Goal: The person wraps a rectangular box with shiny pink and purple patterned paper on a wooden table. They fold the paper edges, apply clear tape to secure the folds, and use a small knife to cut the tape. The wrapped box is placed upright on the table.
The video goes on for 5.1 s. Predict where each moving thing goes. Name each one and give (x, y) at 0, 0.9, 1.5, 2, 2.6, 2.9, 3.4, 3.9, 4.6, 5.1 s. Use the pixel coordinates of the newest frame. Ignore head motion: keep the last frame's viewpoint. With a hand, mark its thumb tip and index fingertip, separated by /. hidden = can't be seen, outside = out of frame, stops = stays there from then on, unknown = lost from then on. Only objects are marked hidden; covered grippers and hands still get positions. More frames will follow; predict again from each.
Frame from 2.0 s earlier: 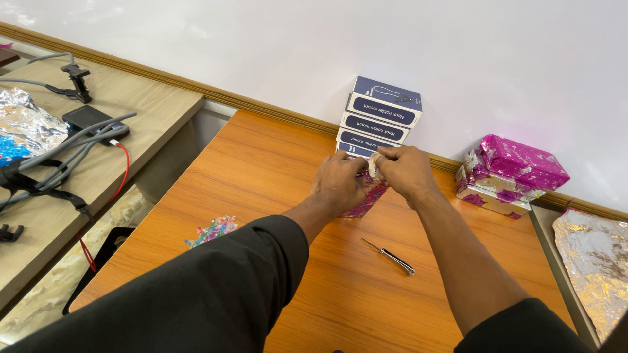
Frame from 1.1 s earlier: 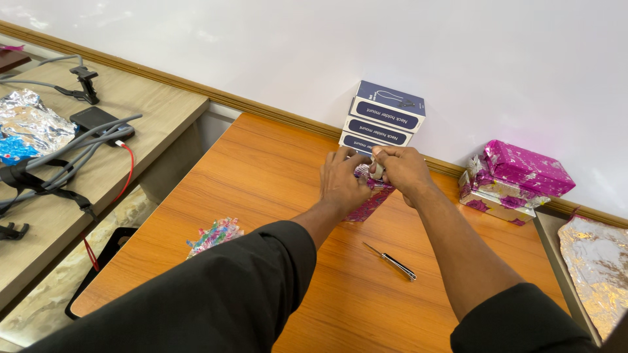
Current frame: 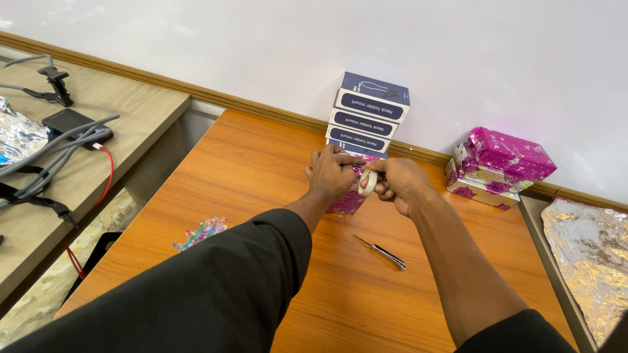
small roll of clear tape: (367, 182) (361, 193) (360, 188) (359, 185) (358, 186) (358, 188) (358, 187) (358, 183) (347, 180) (343, 181)
small black-handled knife: (383, 253) (383, 253) (383, 253) (383, 253) (383, 253) (383, 253) (383, 253) (367, 238) (389, 212) (378, 177)
left hand: (349, 168)/(363, 164) (357, 169)/(364, 161) (364, 166)/(366, 156) (368, 165)/(362, 155) (366, 169)/(363, 155) (364, 174)/(363, 157) (364, 170)/(361, 157) (360, 166)/(364, 152) (346, 164)/(359, 157) (348, 168)/(363, 154)
right hand: (373, 164)/(365, 172) (366, 178)/(359, 187) (361, 178)/(355, 177) (361, 184)/(366, 180) (358, 188)/(359, 181) (358, 191)/(358, 185) (359, 190)/(357, 185) (359, 229)/(365, 225) (384, 217)/(376, 200) (371, 180)/(367, 171)

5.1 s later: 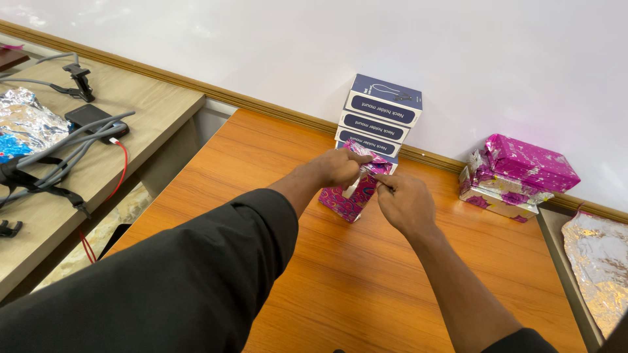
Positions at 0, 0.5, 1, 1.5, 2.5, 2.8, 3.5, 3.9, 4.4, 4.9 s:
box wrapped in pink heart-patterned paper: (354, 184) (355, 182) (355, 182) (354, 184) (354, 184) (354, 185) (353, 186) (356, 186) (363, 185) (392, 199)
small roll of clear tape: (351, 185) (352, 185) (351, 185) (349, 186) (349, 186) (350, 187) hidden hidden hidden (337, 200)
small black-handled knife: (383, 182) (375, 177) (374, 179) (374, 177) (401, 196) (371, 261) stops
left hand: (356, 172)/(372, 158) (360, 174)/(374, 156) (360, 175)/(374, 158) (362, 177)/(375, 158) (369, 178)/(373, 159) (370, 178)/(374, 160) (366, 178)/(372, 161) (367, 178)/(378, 161) (356, 187)/(368, 157) (340, 188)/(331, 171)
right hand: (379, 185)/(375, 176) (377, 183)/(370, 173) (376, 182)/(368, 177) (374, 183)/(369, 177) (371, 197)/(370, 191) (378, 187)/(376, 185) (366, 171)/(374, 172) (366, 172)/(375, 173) (371, 178)/(383, 176) (423, 202)/(431, 214)

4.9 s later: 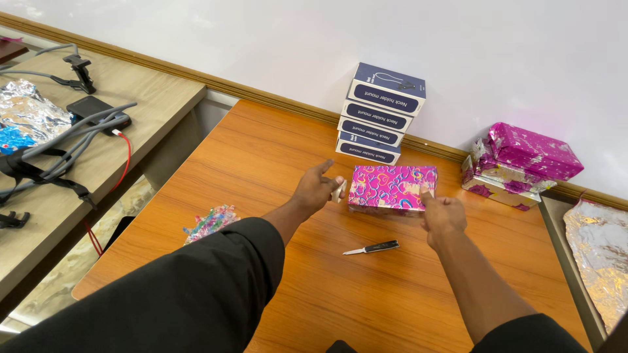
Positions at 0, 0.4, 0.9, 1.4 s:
box wrapped in pink heart-patterned paper: (392, 189) (391, 207) stops
small roll of clear tape: (339, 190) (352, 209) (360, 216) (366, 219)
left hand: (342, 178)/(332, 162) (360, 200)/(353, 186) (373, 214)/(368, 195) (377, 222)/(376, 200)
right hand: (423, 192)/(432, 203) (412, 214)/(415, 214) (379, 213)/(371, 216) (381, 216)/(378, 221)

